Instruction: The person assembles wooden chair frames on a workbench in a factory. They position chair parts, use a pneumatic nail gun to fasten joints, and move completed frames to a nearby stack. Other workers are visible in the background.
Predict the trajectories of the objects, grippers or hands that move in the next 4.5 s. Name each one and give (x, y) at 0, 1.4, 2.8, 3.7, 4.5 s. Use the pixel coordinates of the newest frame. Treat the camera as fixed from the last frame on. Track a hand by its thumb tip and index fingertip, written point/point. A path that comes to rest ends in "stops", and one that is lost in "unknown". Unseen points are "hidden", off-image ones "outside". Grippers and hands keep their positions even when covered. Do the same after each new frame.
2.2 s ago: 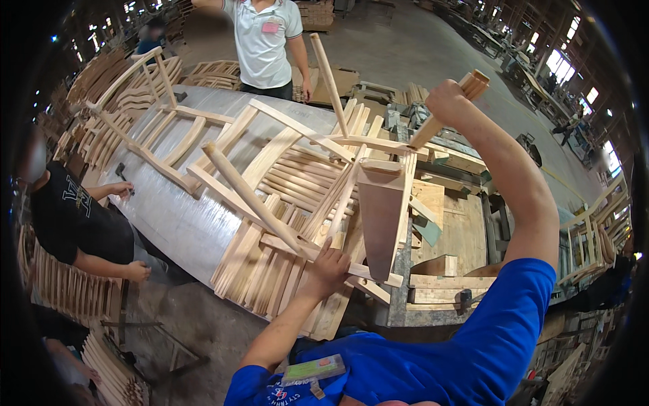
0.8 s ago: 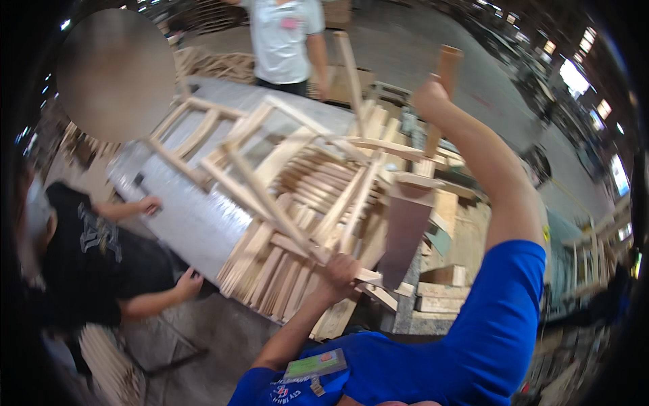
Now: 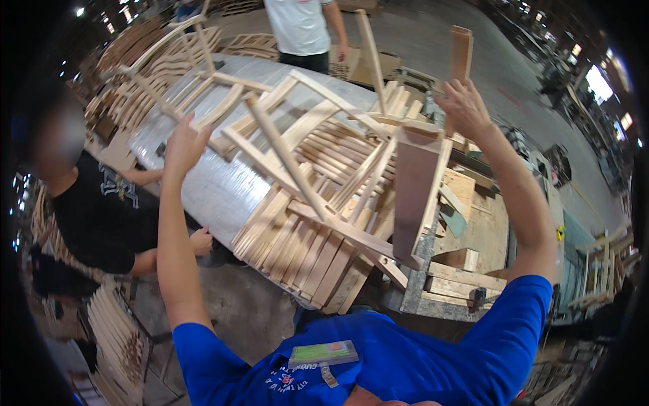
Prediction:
wooden chair frame: (188, 91) (188, 91) (188, 91) (170, 138) (543, 264)
left hand: (198, 129)/(186, 118) (173, 253)/(173, 242) (108, 341)/(110, 331) (162, 351)/(165, 343) unknown
right hand: (445, 104)/(437, 95) (359, 324)/(357, 312) (187, 235)/(196, 225) unknown

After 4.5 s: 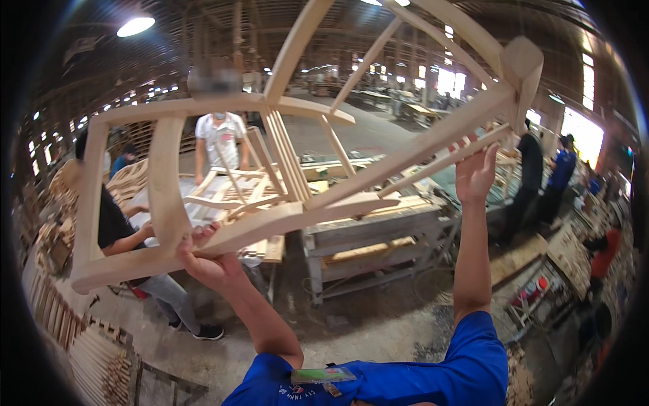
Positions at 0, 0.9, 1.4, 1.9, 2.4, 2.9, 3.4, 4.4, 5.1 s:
wooden chair frame: (324, 142) (461, 188) (410, 148) (388, 139) (377, 149) (370, 160) (364, 182) (355, 191) (354, 192)
left hand: (183, 240)/(190, 239) (379, 68)/(375, 65) (384, 98)/(384, 104) (365, 106)/(364, 110) (354, 128)/(353, 136) (351, 150)/(349, 155) (343, 180)/(341, 182) (327, 195)/(323, 185) (328, 197)/(322, 187)
right hand: (499, 144)/(482, 126) (506, 207)/(508, 207) (453, 170)/(450, 172) (433, 116)/(426, 121) (404, 138)/(406, 143) (393, 152)/(398, 157) (384, 177)/(388, 181) (377, 189)/(378, 189) (378, 188)/(379, 192)

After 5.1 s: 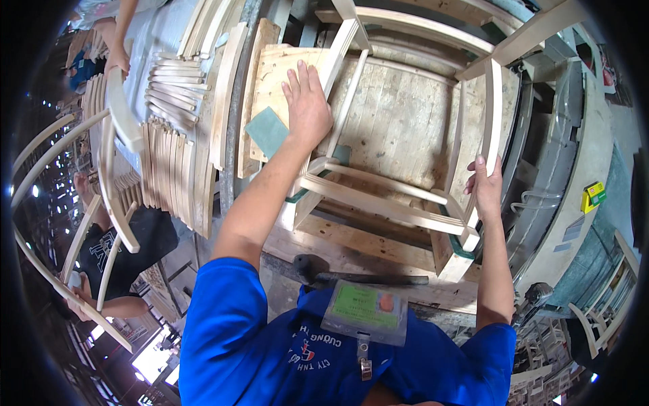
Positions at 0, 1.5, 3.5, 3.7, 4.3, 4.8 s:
black mallet: (350, 276) (350, 276) hidden hidden (442, 271) (360, 254)
left hand: (321, 101)/(309, 68) (320, 101)/(306, 68) (388, 178)/(373, 178) (385, 179)/(372, 179) (385, 181)/(373, 176) (375, 183)/(367, 178)
right hand: (480, 156)/(480, 156) (502, 231)/(518, 218) unknown

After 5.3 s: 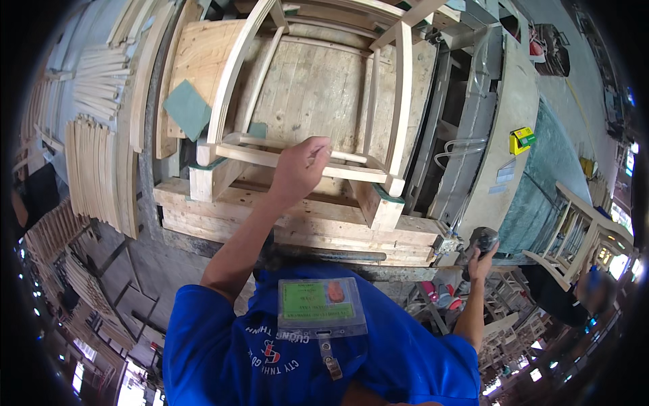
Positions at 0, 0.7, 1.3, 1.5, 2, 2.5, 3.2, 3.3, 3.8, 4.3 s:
pneumatic nail gun: (481, 249) (408, 150) (396, 149) (397, 149) (382, 121) (392, 46) (382, 46) (374, 52) (323, 7) (323, 11)
left hand: (329, 153)/(328, 144) (427, 170)/(441, 186) (408, 166)/(429, 182) (408, 167)/(429, 185) (340, 109)/(374, 114) (341, 29)/(354, 40) (338, 37)/(354, 48) (328, 44)/(348, 57) (284, 23)/(306, 20) (277, 27)/(301, 24)
right hand: (484, 246)/(505, 239) (388, 118)/(390, 136) (382, 123)/(386, 144) (379, 125)/(384, 146) (372, 120)/(380, 100) (362, 61)/(368, 28) (367, 71)/(360, 40) (358, 78)/(341, 53) (321, 37)/(299, 33) (320, 39)/(297, 28)

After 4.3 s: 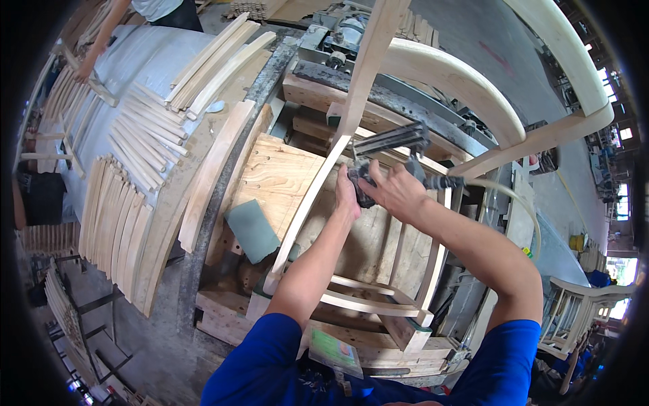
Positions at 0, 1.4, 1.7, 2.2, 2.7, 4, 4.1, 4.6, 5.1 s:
pneumatic nail gun: (387, 162) (335, 279) (355, 253) (345, 201) (339, 198) (384, 221) (371, 223) (315, 247) (317, 247)
left hand: (341, 164)/(361, 166) (312, 287)/(323, 291) (347, 254)/(343, 262) (331, 168)/(320, 154) (339, 164)/(328, 152) (331, 167)/(321, 155) (334, 166)/(324, 156) (336, 165)/(325, 155) (337, 165)/(330, 154)
right hand: (387, 196)/(369, 180) (352, 256)/(332, 258) (356, 235)/(355, 242) (341, 191)/(335, 202) (341, 188)/(335, 194) (388, 208)/(375, 213) (374, 210)/(370, 221) (311, 244)/(321, 230) (314, 239)/(321, 223)

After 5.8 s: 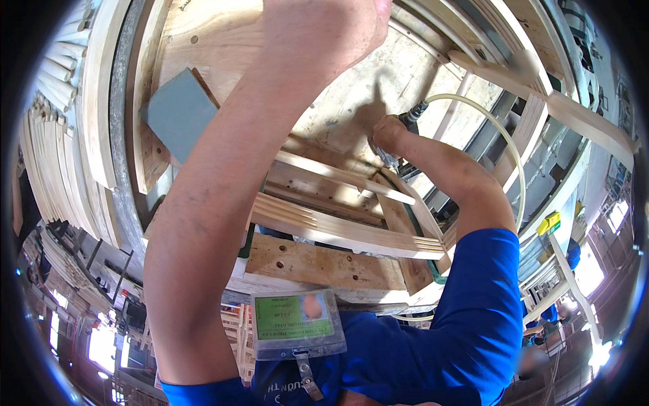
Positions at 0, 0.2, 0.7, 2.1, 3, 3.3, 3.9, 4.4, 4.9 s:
wooden chair frame: (406, 127) (406, 127) (406, 127) (406, 127) (469, 160) (548, 277) hidden outside (222, 390)
pneumatic nail gun: (393, 140) (394, 136) (467, 231) (482, 311) hidden hidden hidden hidden hidden
left hand: outside outside outside (275, 68)/(279, 11) (375, 96)/(382, 23) (508, 348)/(588, 320) unknown
right hand: (397, 151)/(389, 143) (399, 149)/(392, 141) (458, 203)/(479, 164) (491, 272)/(501, 269) (514, 233)/(515, 211) (540, 282)/(536, 266) outside outside (185, 387)/(179, 376)

